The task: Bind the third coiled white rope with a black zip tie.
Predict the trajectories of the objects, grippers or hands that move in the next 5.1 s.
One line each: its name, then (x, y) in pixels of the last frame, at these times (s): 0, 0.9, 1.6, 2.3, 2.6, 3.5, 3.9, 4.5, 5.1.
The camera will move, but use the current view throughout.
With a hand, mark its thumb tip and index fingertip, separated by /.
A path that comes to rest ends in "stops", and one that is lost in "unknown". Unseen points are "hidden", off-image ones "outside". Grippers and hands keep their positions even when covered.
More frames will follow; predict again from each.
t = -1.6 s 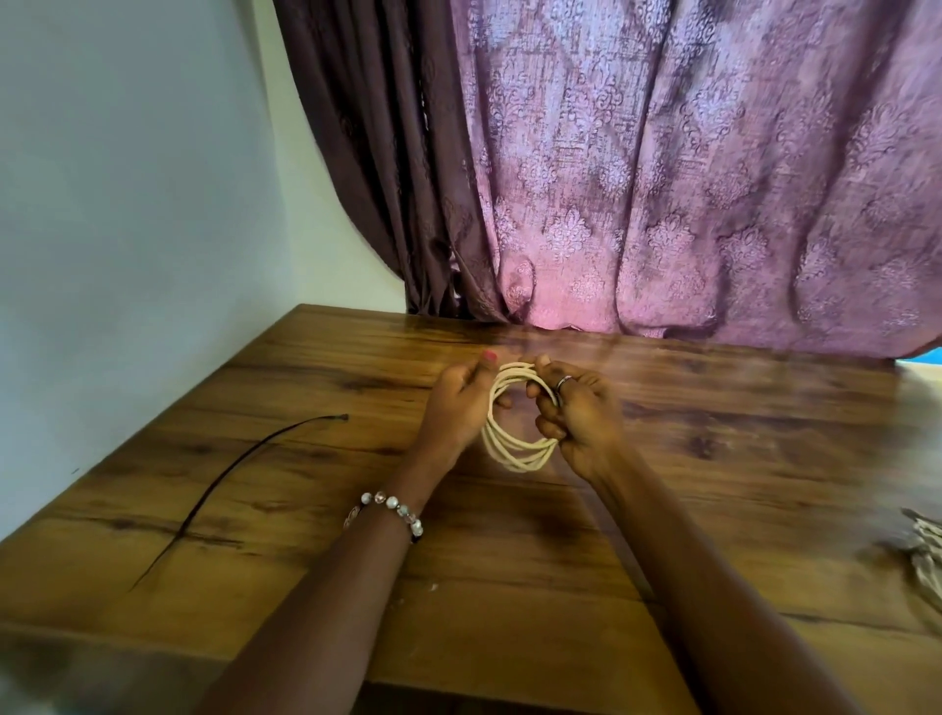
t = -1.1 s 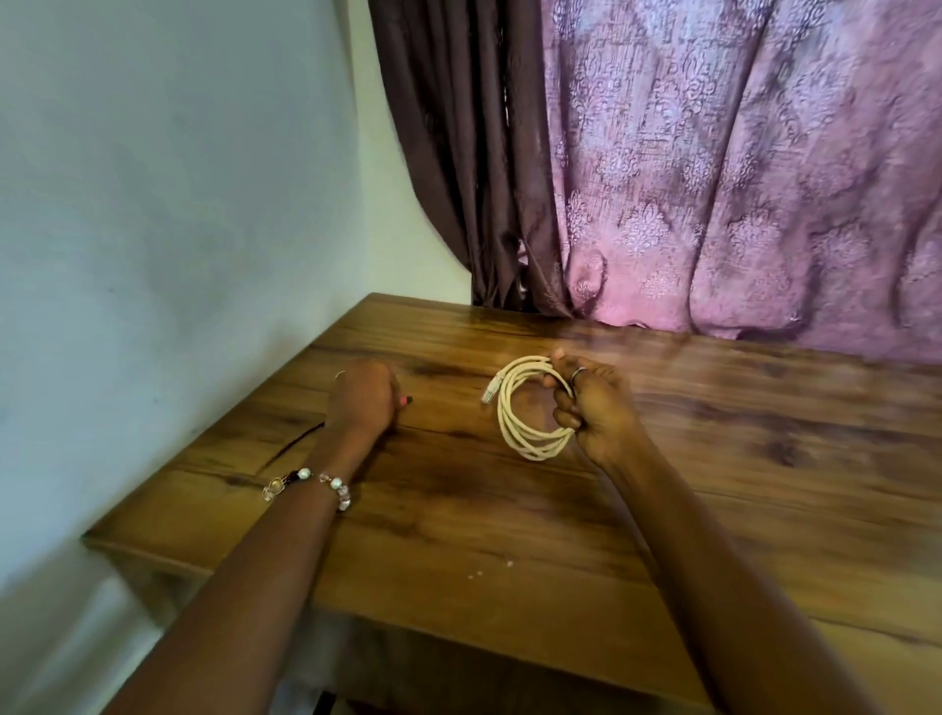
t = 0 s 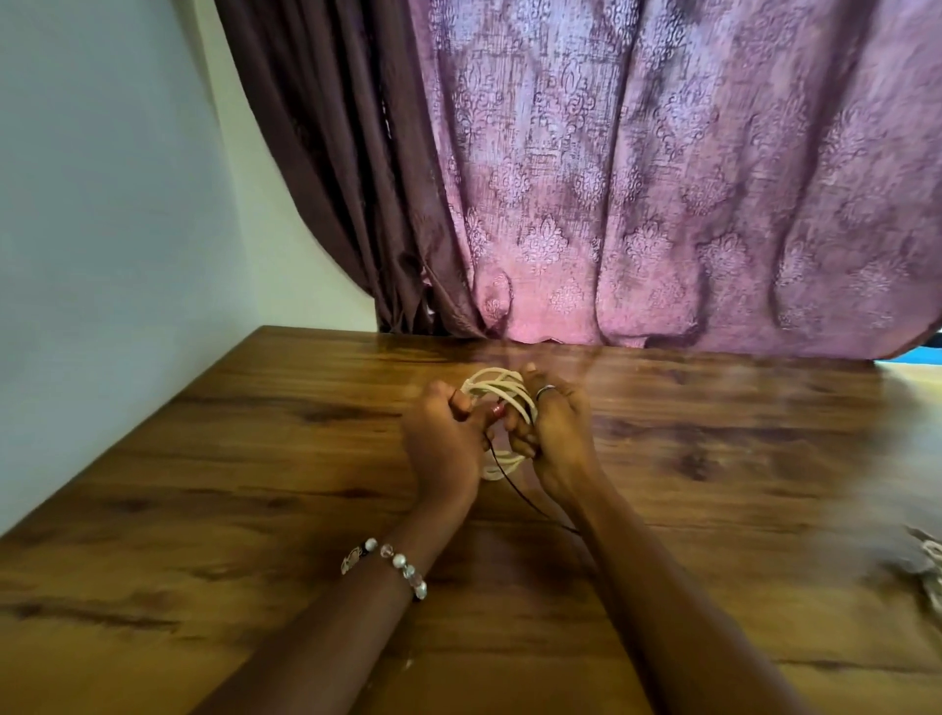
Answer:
coiled white cable: (500, 423) (514, 433) (511, 440) (502, 483) (503, 484) (491, 484) (508, 500) (499, 495) (492, 486)
black zip tie: (508, 479) (489, 455) (460, 380) (499, 402) (489, 433) (511, 420) (532, 427) (536, 426) (498, 473)
left hand: (493, 396)/(470, 406) (497, 443)/(509, 407) (488, 385)/(490, 376) (502, 397)/(506, 416) (495, 396)/(505, 412) (510, 404)/(515, 414) (529, 420)/(541, 434) (537, 437)/(535, 421) (520, 404)/(515, 417)
right hand: (529, 366)/(511, 389) (538, 386)/(519, 404) (538, 387)/(513, 404) (510, 418)/(489, 431) (494, 413)/(495, 437) (544, 379)/(544, 369) (549, 358)/(541, 347) (526, 383)/(520, 368) (510, 404)/(503, 383)

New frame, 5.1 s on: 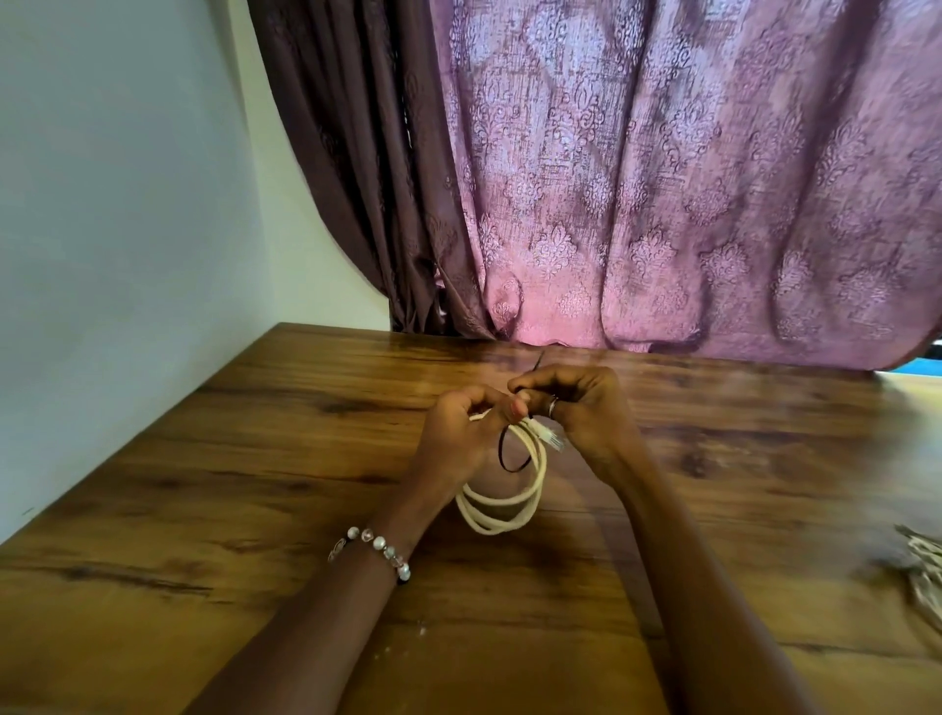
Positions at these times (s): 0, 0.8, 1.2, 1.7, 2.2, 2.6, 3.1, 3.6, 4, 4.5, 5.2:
black zip tie: (509, 456) (508, 450) (504, 456) (511, 452) (507, 455) (510, 464) (494, 453) (496, 456) (564, 385) (521, 393) (560, 354)
left hand: (528, 399)/(523, 410) (526, 406)/(525, 405) (521, 399)/(522, 405) (522, 407)/(524, 413) (516, 406)/(520, 414) (517, 405)/(521, 411) (523, 397)/(502, 373) (511, 393)/(514, 390) (525, 411)/(527, 412) (515, 402)/(516, 402) (533, 414)/(527, 423)
right hand: (519, 399)/(513, 379) (531, 379)/(526, 364) (528, 382)/(519, 368) (537, 379)/(522, 374) (530, 388)/(518, 380) (524, 399)/(511, 393) (517, 401)/(515, 384) (522, 394)/(511, 384) (638, 356)/(649, 343) (511, 387)/(512, 399) (544, 364)/(537, 365)

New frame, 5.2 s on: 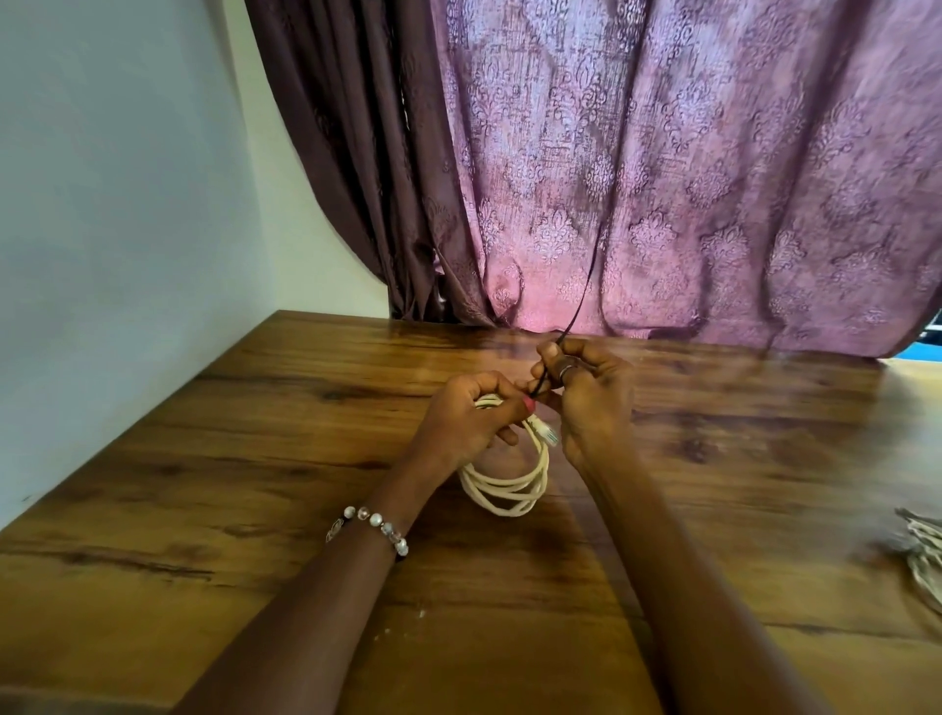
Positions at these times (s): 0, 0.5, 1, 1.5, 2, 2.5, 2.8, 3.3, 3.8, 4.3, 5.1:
coiled white cable: (505, 457) (513, 460) (513, 457) (516, 453) (474, 423) (485, 418) (497, 426) (510, 455) (522, 448) (506, 434) (495, 430)
black zip tie: (561, 339) (568, 334) (566, 323) (560, 322) (478, 386) (471, 419) (481, 424) (529, 412) (536, 365) (508, 377) (502, 386)
left hand: (533, 400)/(527, 408) (543, 404)/(536, 408) (539, 401)/(533, 404) (523, 395)/(523, 393) (469, 370)/(480, 371) (499, 392)/(492, 353) (491, 385)/(497, 365) (536, 428)/(534, 397) (519, 396)/(509, 394) (487, 384)/(487, 381) (498, 395)/(491, 378)
right hand: (544, 349)/(537, 350) (549, 347)/(542, 344) (549, 337)/(542, 336) (545, 345)/(540, 347) (479, 413)/(471, 402) (522, 379)/(501, 387) (516, 413)/(490, 411) (527, 403)/(520, 381) (528, 384)/(529, 375) (496, 403)/(498, 389) (502, 426)/(494, 411)

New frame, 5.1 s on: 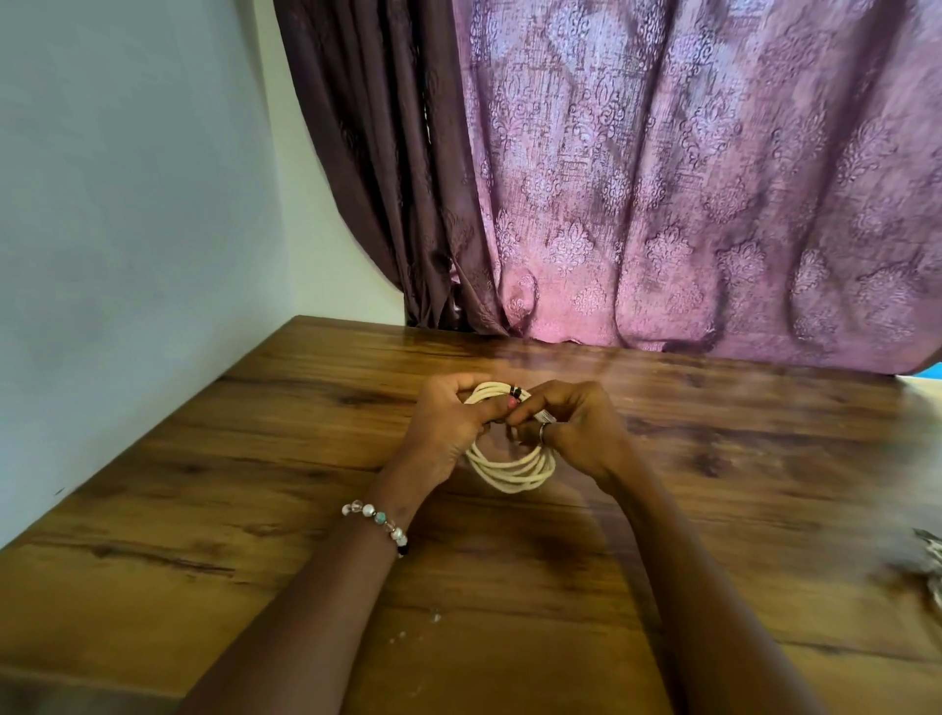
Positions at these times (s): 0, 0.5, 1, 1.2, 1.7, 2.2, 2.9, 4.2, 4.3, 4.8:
coiled white cable: (509, 438) (518, 434) (520, 433) (517, 434) (521, 452) (540, 458) (513, 442) (520, 443) stops
black zip tie: (517, 395) (521, 389) (525, 389) (525, 390) (539, 398) (563, 403) (513, 396) (532, 402) (536, 402) (540, 407)
left hand: (513, 403)/(506, 386) (507, 393)/(514, 373) (507, 392)/(522, 371) (514, 392)/(517, 368) (526, 410)/(528, 386) (551, 402)/(559, 396) (501, 392)/(509, 386) (518, 392)/(530, 383) (517, 390)/(529, 380) (533, 413)/(535, 393)
right hand: (516, 434)/(509, 420) (542, 425)/(521, 422) (532, 421)/(512, 416) (536, 420)/(523, 406) (547, 385)/(545, 381) (577, 372)/(576, 380) (520, 406)/(515, 398) (532, 446)/(509, 425) (536, 445)/(512, 423) (545, 396)/(551, 379)

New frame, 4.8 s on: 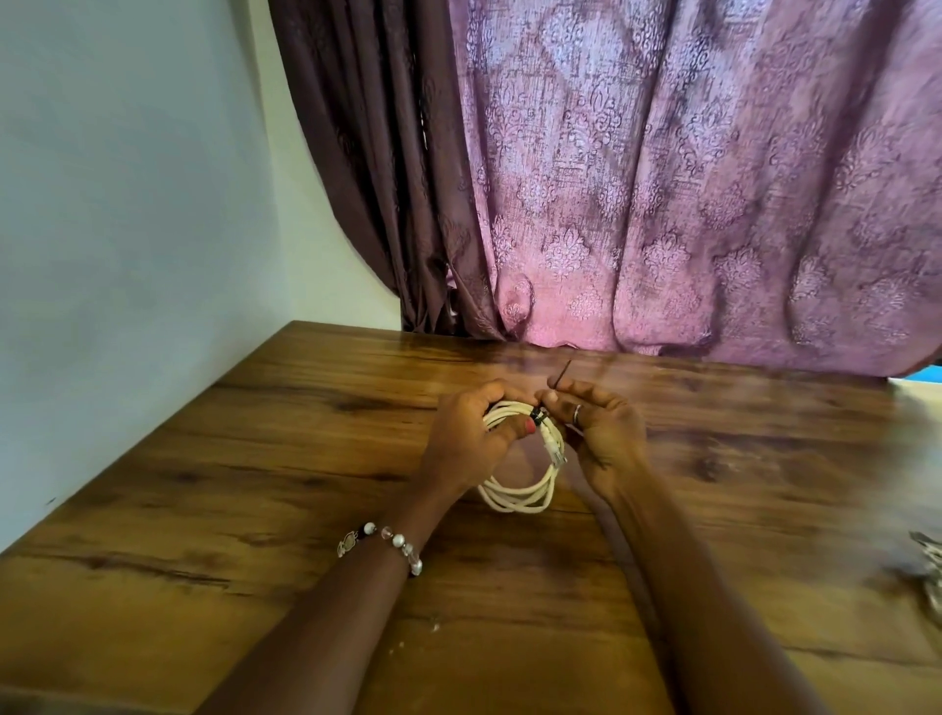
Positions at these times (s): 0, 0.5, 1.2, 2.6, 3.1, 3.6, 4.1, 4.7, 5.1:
coiled white cable: (520, 457) (523, 448) (513, 419) (499, 394) (502, 400) (501, 402) (504, 408) (499, 404) (488, 398)
black zip tie: (539, 413) (519, 396) (499, 391) (495, 383) (497, 393) (501, 399) (506, 405) (500, 398) (494, 392)
left hand: (531, 419)/(533, 400) (523, 401)/(522, 404) (491, 381)/(495, 391) (491, 385)/(494, 369) (494, 395)/(495, 373) (498, 402)/(494, 376) (505, 406)/(502, 381) (499, 401)/(493, 377) (490, 393)/(484, 372)
right hand: (544, 402)/(549, 385) (526, 398)/(527, 388) (516, 395)/(509, 386) (529, 406)/(519, 393) (516, 424)/(516, 403) (506, 425)/(508, 408) (521, 423)/(530, 405) (518, 410)/(542, 389) (510, 400)/(512, 398)

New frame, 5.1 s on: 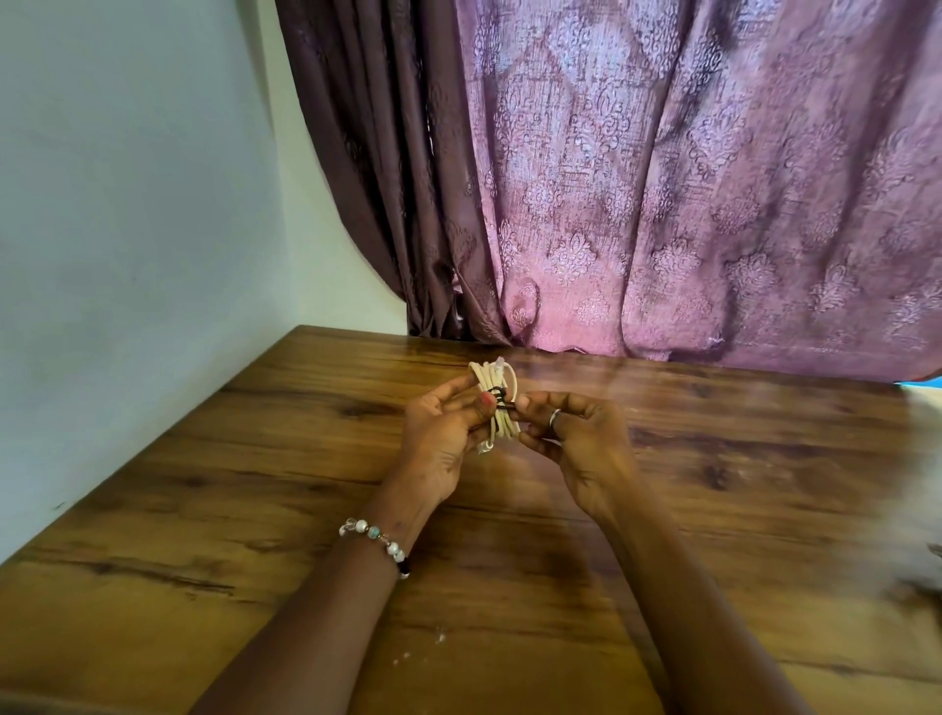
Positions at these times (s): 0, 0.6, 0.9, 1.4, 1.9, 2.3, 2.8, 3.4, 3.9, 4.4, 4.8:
coiled white cable: (495, 404) (511, 413) (515, 415) (519, 422) (509, 414) (515, 415) (523, 434) (530, 446) (524, 440) (537, 448) (702, 528)
black zip tie: (500, 398) (510, 410) (514, 413) (517, 422) (507, 409) (512, 412) (521, 419) (521, 410) (512, 405) (524, 408) (681, 487)
left hand: (496, 399)/(490, 377) (508, 412)/(503, 388) (511, 417)/(505, 389) (519, 425)/(512, 394) (505, 414)/(498, 386) (510, 418)/(503, 390) (514, 422)/(522, 407) (508, 404)/(530, 413) (501, 397)/(523, 406) (525, 436)/(519, 404) (665, 490)/(646, 499)
right hand: (517, 406)/(519, 404) (520, 422)/(530, 413) (523, 437)/(541, 417) (523, 443)/(547, 416) (512, 426)/(530, 413) (528, 427)/(548, 402) (532, 400)/(525, 390) (556, 400)/(545, 401) (543, 400)/(545, 381) (552, 417)/(554, 415) (773, 461)/(765, 505)

